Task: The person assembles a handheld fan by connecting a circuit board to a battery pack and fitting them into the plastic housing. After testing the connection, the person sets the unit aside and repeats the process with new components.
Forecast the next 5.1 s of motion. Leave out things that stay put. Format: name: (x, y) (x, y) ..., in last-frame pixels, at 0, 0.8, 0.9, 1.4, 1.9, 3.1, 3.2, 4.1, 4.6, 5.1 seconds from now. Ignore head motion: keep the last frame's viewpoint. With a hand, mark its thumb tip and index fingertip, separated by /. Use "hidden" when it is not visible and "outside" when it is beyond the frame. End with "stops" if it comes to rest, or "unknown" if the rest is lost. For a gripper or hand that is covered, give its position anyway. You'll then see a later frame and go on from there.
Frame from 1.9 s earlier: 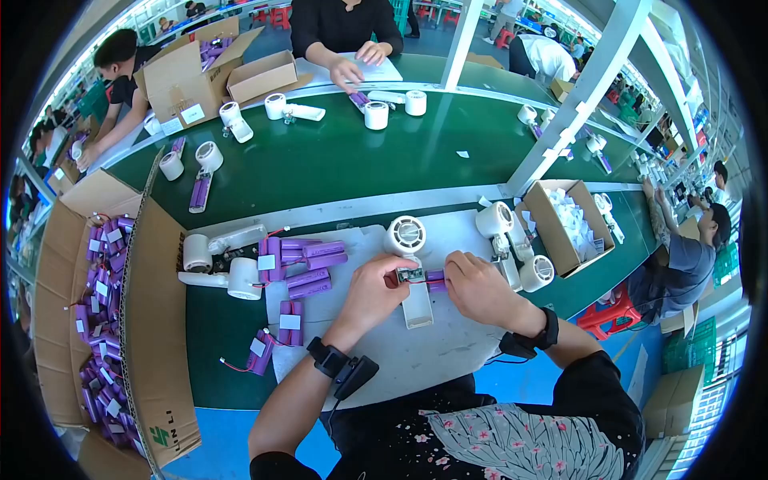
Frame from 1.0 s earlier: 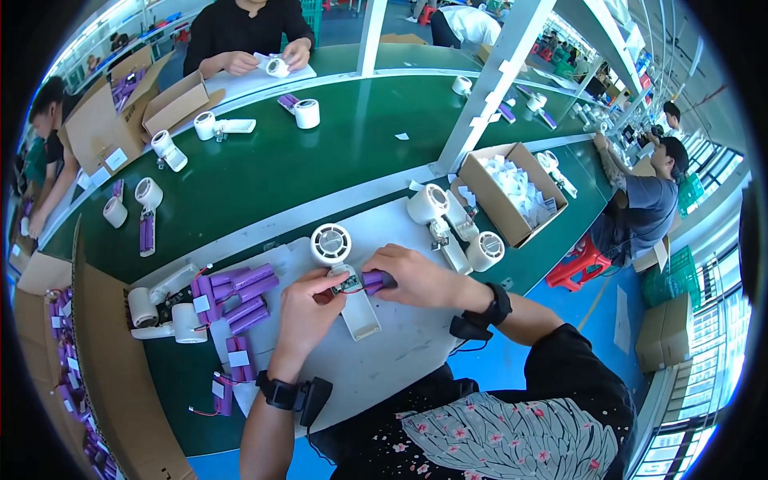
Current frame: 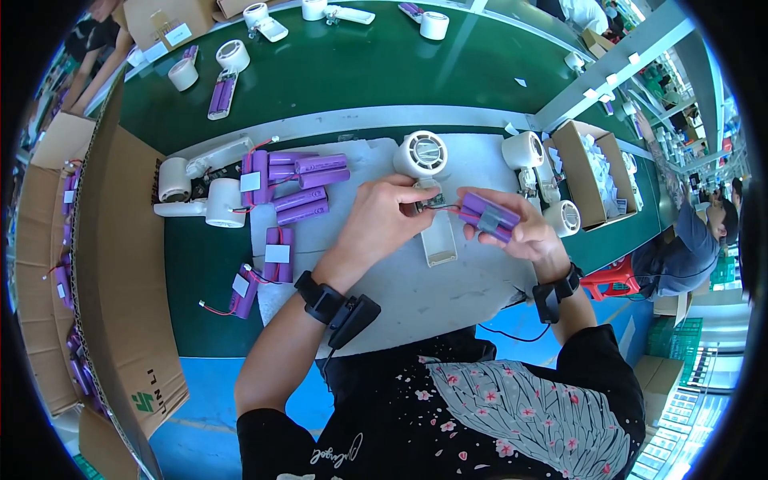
white handheld fan housing: (428, 180) (435, 182) (435, 181) (437, 175) (428, 174) (338, 49) stops
purple battery pack: (488, 216) (448, 244) (448, 243) (449, 232) (438, 229) (337, 71) stops
purple battery pack: (323, 170) (323, 170) (323, 170) (323, 170) (323, 170) (323, 170) (323, 170) (348, 159) (478, 153) (455, 206)
small green circuit board: hidden hidden hidden hidden hidden hidden hidden (417, 186) (417, 186) (418, 202)
left hand: (431, 214)/(436, 187) (428, 205)/(438, 187) (429, 205)/(439, 187) (431, 210)/(438, 185) (431, 234)/(435, 193) (417, 199)/(419, 181) (430, 196)/(432, 183) (348, 175)/(359, 143) (418, 202)/(421, 173) (419, 211)/(423, 194)
right hand: (524, 218)/(462, 190) (444, 273)/(444, 221) (445, 272)/(445, 226) (456, 259)/(460, 238) (440, 255)/(437, 214) (421, 33)/(423, 7) (440, 27)/(440, 11) (442, 225)/(439, 211) (458, 168)/(454, 137) (440, 210)/(442, 185)

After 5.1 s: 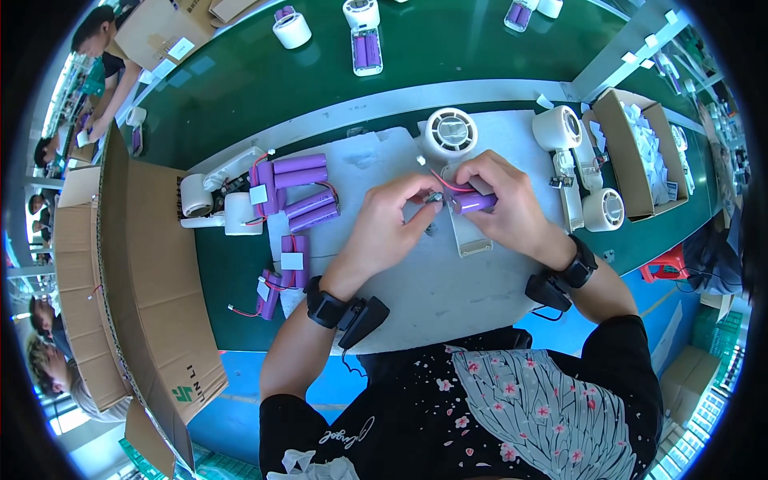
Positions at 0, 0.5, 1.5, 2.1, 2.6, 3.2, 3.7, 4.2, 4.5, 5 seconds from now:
purple battery pack: (475, 202) (471, 212) (485, 214) (483, 213) (484, 214) (483, 214) (483, 215) (487, 212) (478, 213) (479, 206)
small green circuit board: (434, 198) (434, 203) (428, 189) (429, 199) (423, 200) (427, 194) (428, 195) (439, 192) (448, 192) (454, 190)
left hand: (438, 207)/(441, 187) (432, 208)/(443, 190) (433, 200)/(434, 198) (433, 206)/(433, 201) (430, 216)/(434, 196) (430, 216)/(427, 185) (431, 210)/(431, 184) (434, 207)/(444, 174) (434, 208)/(442, 176) (433, 206)/(441, 185)
right hand: (463, 202)/(461, 177) (461, 212)/(446, 180) (456, 213)/(448, 191) (453, 214)/(447, 201) (455, 212)/(448, 203) (454, 213)/(449, 203) (456, 211)/(452, 202) (455, 212)/(454, 196) (452, 205)/(454, 179) (454, 202)/(453, 175)

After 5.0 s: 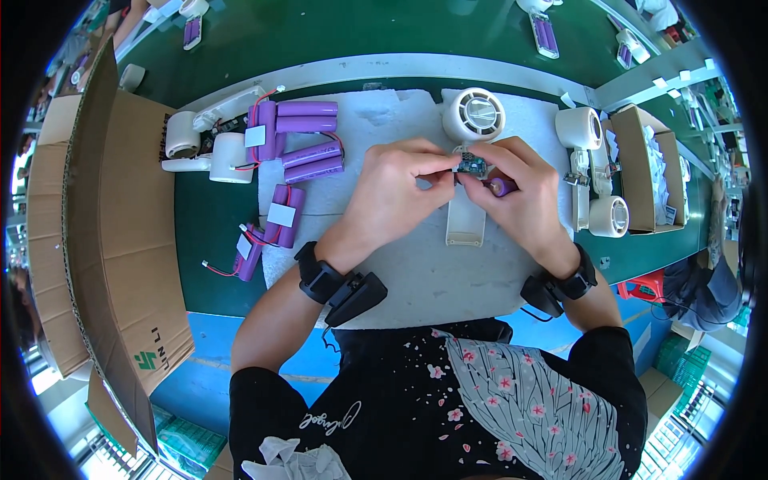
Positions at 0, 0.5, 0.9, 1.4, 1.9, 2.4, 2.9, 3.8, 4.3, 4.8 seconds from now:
white handheld fan housing: (472, 146) (472, 146) (472, 146) (471, 146) (471, 147) (471, 146) (467, 147) (465, 149) (463, 151) (451, 143)
small green circuit board: (473, 164) (472, 163) (470, 166) (474, 170) (472, 167) (472, 166) (474, 174) (459, 168) (461, 171) (448, 166)
left hand: (445, 178)/(459, 157) (446, 174)/(459, 157) (453, 184)/(464, 152) (459, 188)/(471, 154) (457, 187)/(470, 152) (458, 185)/(470, 151) (456, 174)/(476, 160) (452, 181)/(471, 161) (452, 183)/(470, 161) (441, 182)/(459, 157)
right hand: (467, 177)/(472, 149) (466, 175)/(471, 147) (478, 173)/(482, 154) (481, 176)/(485, 160) (481, 173)/(484, 157) (481, 172)/(489, 160) (482, 191)/(497, 177) (511, 208)/(516, 205) (512, 203)/(516, 195) (506, 173)/(511, 133)

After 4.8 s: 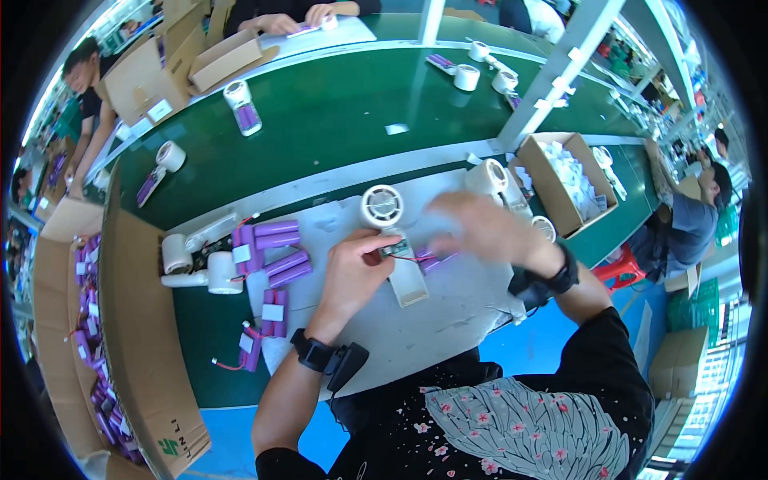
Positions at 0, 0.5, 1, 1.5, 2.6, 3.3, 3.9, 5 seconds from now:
white handheld fan housing: (389, 230) (391, 231) (396, 231) (402, 226) (408, 223) (406, 78) stops
purple battery pack: (434, 258) (438, 277) (433, 284) (421, 280) (423, 273) (414, 94) stops
purple battery pack: (277, 234) (277, 234) (277, 234) (277, 234) (277, 234) (277, 234) (293, 238) (426, 238)
left hand: (390, 263)/(399, 239) (394, 260)/(400, 236) (397, 257)/(401, 237) (394, 253)/(404, 237) (405, 274)/(404, 237) (392, 240)/(392, 226) (397, 268)/(403, 273) (219, 292)/(212, 267)
right hand: (437, 239)/(432, 207) (450, 300)/(409, 255) (450, 312)/(413, 266) (429, 311)/(412, 271) (419, 301)/(405, 254) (403, 174)/(393, 142) (322, 229)/(320, 213) (403, 234)/(400, 225)

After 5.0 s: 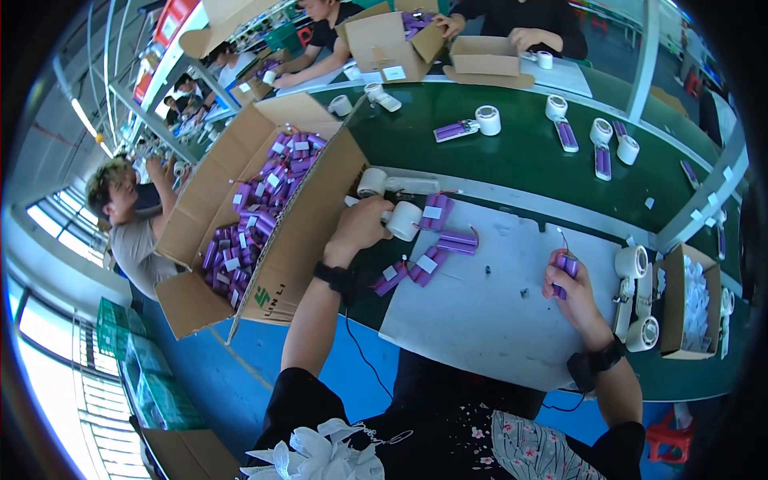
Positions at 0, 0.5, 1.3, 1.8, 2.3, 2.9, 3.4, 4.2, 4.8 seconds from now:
white handheld fan housing: (391, 216) (421, 175) (559, 240) (551, 251) stops
small green circuit board: hidden (471, 201) (549, 271) (530, 261) hidden hidden (522, 265) (527, 261) (530, 259)
left hand: (386, 232)/(392, 211) (386, 189)/(429, 173) (546, 271)/(538, 242) (535, 276)/(536, 257) (528, 269)/(535, 255) (533, 285)/(538, 275) (530, 281)/(532, 276) (543, 270)/(538, 273) (527, 277)/(539, 263)
right hand: (549, 268)/(551, 261) (549, 266)/(552, 263) (560, 281)/(566, 265) (553, 281)/(560, 263) (545, 283)/(551, 269) (544, 285)/(552, 272) (545, 274)/(549, 271) (552, 278)/(555, 280) (543, 285)/(543, 279)

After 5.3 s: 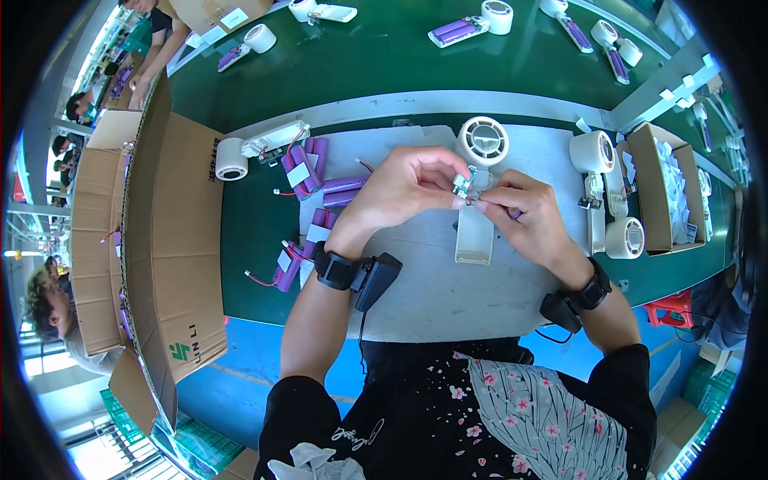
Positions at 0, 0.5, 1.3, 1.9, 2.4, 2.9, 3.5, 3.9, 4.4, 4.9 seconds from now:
purple battery pack: (515, 211) (518, 216) (518, 198) (521, 200) (525, 207) (527, 206) (527, 200) (541, 222) (519, 215) (516, 217)
small green circuit board: (463, 185) (480, 185) (490, 187) (495, 190) (489, 196) (491, 195) (492, 197) (489, 195) (482, 195) (479, 197)
left hand: (458, 204)/(468, 180) (464, 198)/(486, 167) (466, 200)/(476, 181) (468, 199)/(478, 185) (482, 214)/(480, 186) (483, 215)/(478, 188) (481, 191)/(494, 182) (482, 210)/(501, 193) (479, 213)/(494, 194) (467, 210)/(480, 190)
right hand: (483, 208)/(481, 201) (486, 211)/(487, 201) (485, 201)/(492, 172) (489, 198)/(495, 171) (496, 202)/(500, 183) (498, 202)/(502, 185) (503, 214)/(503, 179) (538, 232)/(532, 194) (532, 230)/(535, 225) (529, 232)/(532, 228)

